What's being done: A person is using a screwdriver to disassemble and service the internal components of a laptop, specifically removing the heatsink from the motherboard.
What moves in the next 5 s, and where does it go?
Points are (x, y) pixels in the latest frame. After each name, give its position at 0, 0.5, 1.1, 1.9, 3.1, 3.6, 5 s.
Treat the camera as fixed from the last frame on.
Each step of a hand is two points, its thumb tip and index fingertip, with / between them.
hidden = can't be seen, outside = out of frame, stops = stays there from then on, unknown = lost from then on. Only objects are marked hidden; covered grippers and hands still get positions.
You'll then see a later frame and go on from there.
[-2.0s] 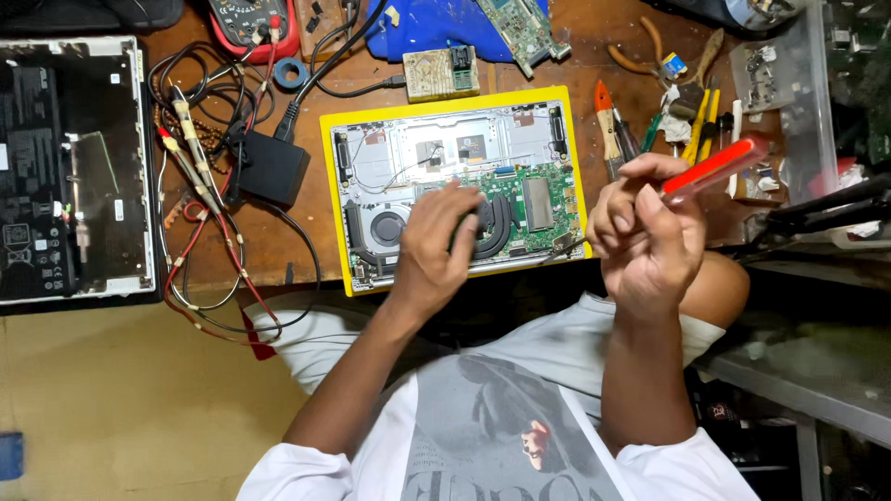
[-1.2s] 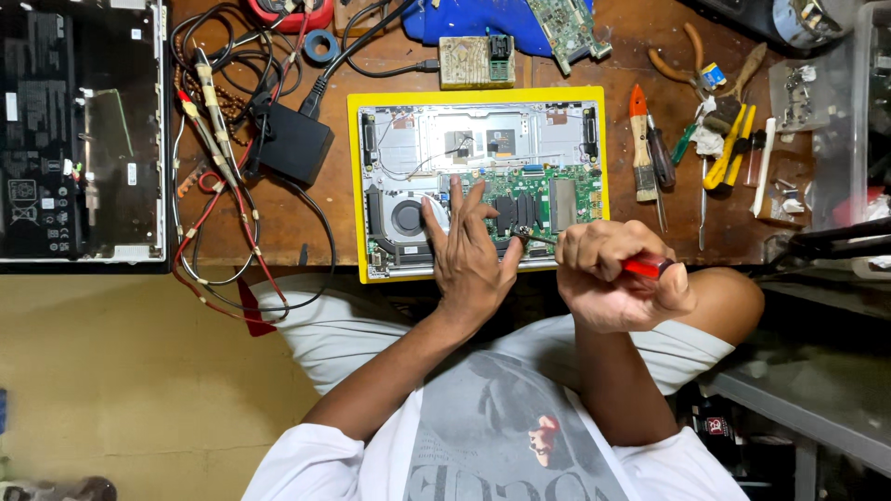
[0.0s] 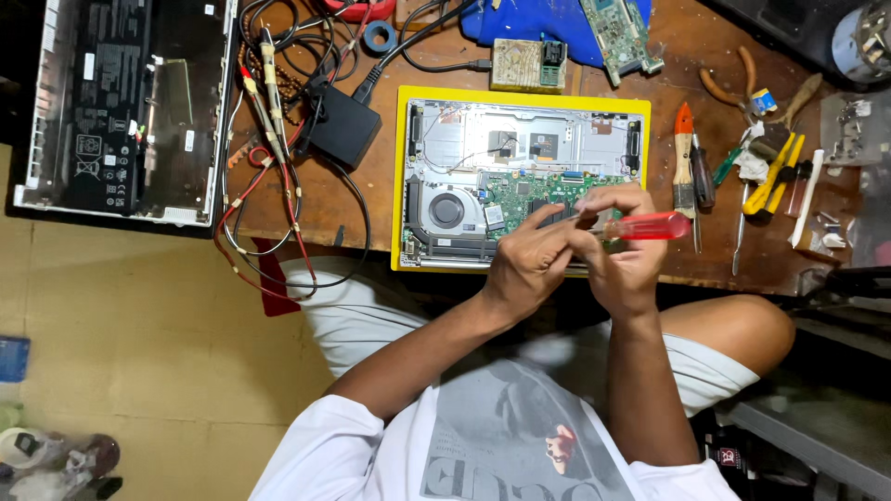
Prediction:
red-handled screwdriver: (631, 228) (643, 216) (616, 215) (656, 211) (698, 206) (712, 215) (673, 227)
left hand: (574, 235)/(582, 244) (565, 228)/(581, 222) (571, 228)/(564, 233) (551, 254)/(544, 216) (564, 229)/(557, 227) (587, 226)/(580, 220) (586, 237)/(599, 218)
right hand: (584, 234)/(593, 211) (586, 223)/(573, 210) (571, 224)/(569, 211) (596, 223)/(591, 210) (653, 211)/(654, 205) (636, 216)/(640, 212) (622, 224)/(622, 226)

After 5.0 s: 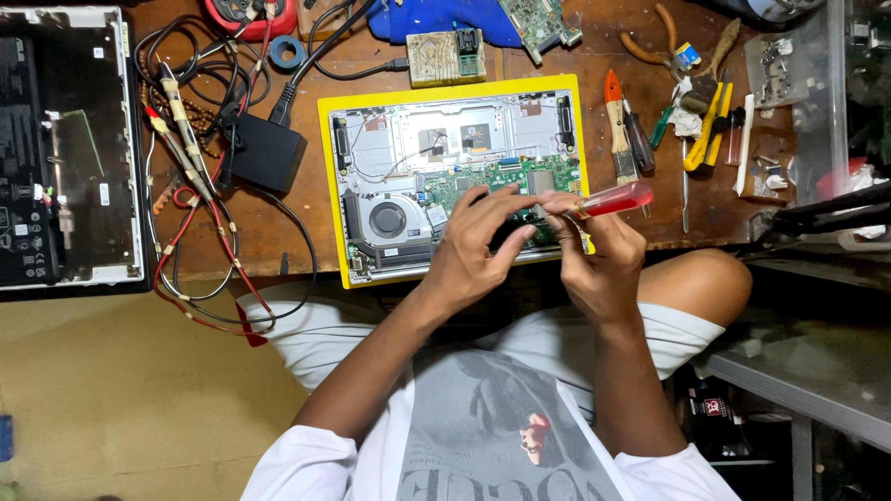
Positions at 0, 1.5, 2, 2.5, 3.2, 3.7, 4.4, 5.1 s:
red-handled screwdriver: (597, 205) (590, 191) (589, 196) (656, 187) (669, 193) (664, 200) (620, 166) (619, 97)
left hand: (523, 225)/(531, 204) (547, 219)/(550, 220) (549, 223)/(540, 219) (532, 239)/(518, 210) (528, 215)/(526, 212) (526, 208)/(531, 195) (508, 208)/(494, 170) (539, 166)/(541, 162)
right hand: (549, 209)/(549, 211) (558, 203)/(550, 205) (544, 216)/(543, 205) (592, 199)/(583, 191) (608, 196)/(602, 190) (597, 197)/(596, 186) (572, 167)/(568, 166) (626, 84)/(600, 99)

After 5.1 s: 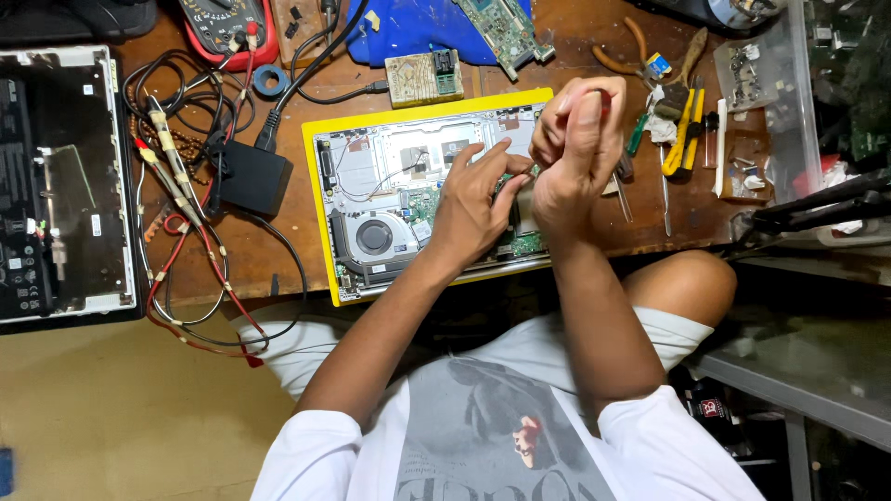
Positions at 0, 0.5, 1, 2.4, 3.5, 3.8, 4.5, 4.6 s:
red-handled screwdriver: (585, 111) (557, 149) (565, 148) (644, 155) (583, 169) (556, 164) (507, 140) (501, 137)
left hand: (521, 178)/(523, 174) (530, 176)/(526, 183) (509, 224)/(479, 186) (489, 214)/(489, 211) (449, 208)/(448, 191) (452, 212)/(451, 195) (479, 186)/(476, 195) (483, 188)/(478, 197)
right hand: (589, 99)/(568, 114) (519, 160)/(517, 150) (517, 172)/(517, 166) (574, 175)/(572, 160) (524, 181)/(526, 178) (502, 177)/(504, 178) (515, 128)/(487, 137) (514, 121)/(489, 149)

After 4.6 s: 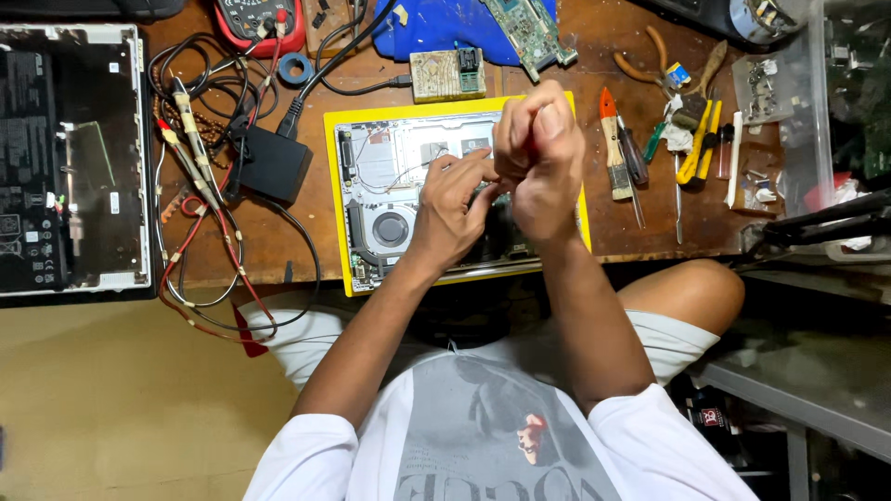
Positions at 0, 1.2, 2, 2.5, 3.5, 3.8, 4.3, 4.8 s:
red-handled screwdriver: (535, 132) (561, 132) (643, 150) (649, 159) (531, 163) (535, 155) (539, 150) (553, 132)
black heatsink with curved heat pipes: (490, 246) (490, 246) (490, 246) (490, 246) (490, 246) (466, 257) (462, 260) (451, 256)
left hand: (504, 184)/(498, 194) (502, 212)/(487, 183) (494, 208)/(490, 207) (522, 201)/(521, 186) (455, 274)/(422, 199) (454, 279)/(420, 198) (348, 216)/(348, 198) (340, 214)/(333, 206)
right hand: (550, 116)/(521, 143) (504, 175)/(503, 157) (579, 170)/(576, 164) (577, 179)/(574, 171) (530, 203)/(525, 215) (524, 203)/(528, 211) (521, 210)/(533, 210) (519, 195)/(531, 196)

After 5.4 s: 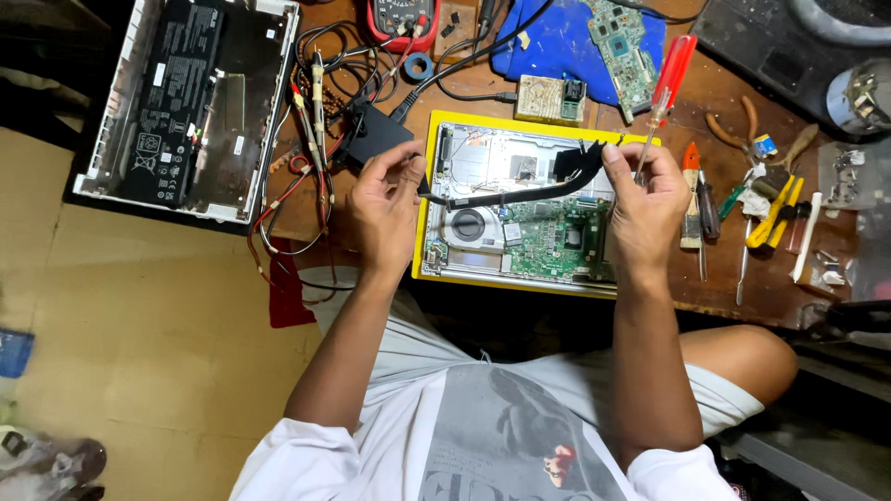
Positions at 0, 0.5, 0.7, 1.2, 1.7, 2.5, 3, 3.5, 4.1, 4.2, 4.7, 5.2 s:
red-handled screwdriver: (661, 104) (672, 93) (671, 95) (658, 101) (568, 152) (618, 213) (590, 226) (568, 245) (576, 230) (575, 217) (553, 219) (551, 213)
black heatsink with curved heat pipes: (526, 193) (546, 152) (547, 159) (545, 160) stops
left hand: (422, 158)/(419, 144) (475, 83)/(471, 73) (477, 80)/(475, 75) (470, 104)/(468, 89) (494, 241)/(490, 202) (509, 265)/(507, 213) (505, 271)/(509, 219) (529, 247)/(522, 250) (528, 251)/(532, 255) (531, 244)/(538, 247) (526, 242)/(529, 251) (525, 240)/(530, 242)
right hand: (606, 147)/(615, 150) (635, 122)/(636, 130) (634, 126)/(633, 136) (636, 131)/(624, 140) (560, 194)/(555, 196) (558, 228)/(559, 215) (538, 231)/(541, 231) (564, 248)/(535, 231) (619, 231)/(548, 240) (624, 240)/(556, 213) (597, 223)/(534, 232) (528, 229)/(518, 232)

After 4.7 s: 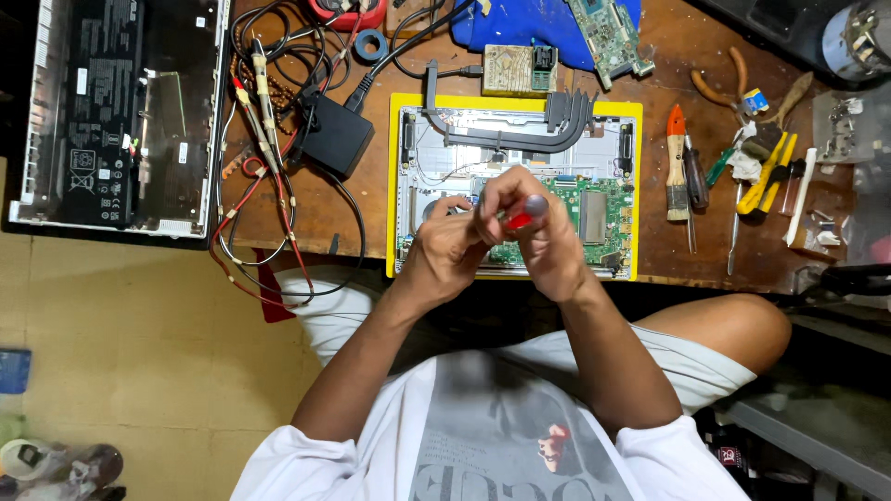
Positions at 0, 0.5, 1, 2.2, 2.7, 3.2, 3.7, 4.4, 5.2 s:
red-handled screwdriver: (518, 218) (517, 208) (538, 229) (621, 182) (608, 180) (562, 161) (484, 154) (408, 149) (398, 140)
left hand: (497, 237)/(501, 246) (496, 234)/(502, 236) (478, 257)/(476, 218) (480, 234)/(475, 234) (495, 231)/(495, 232) (434, 218)/(413, 191) (431, 219)/(410, 190) (427, 188)/(429, 188) (416, 171)/(419, 193)
right hand: (564, 222)/(501, 231) (495, 228)/(484, 231) (497, 239)/(491, 232) (575, 197)/(571, 190) (562, 197)/(558, 191) (508, 180)/(517, 164) (443, 176)/(441, 176) (387, 169)/(377, 142) (390, 164)/(409, 157)

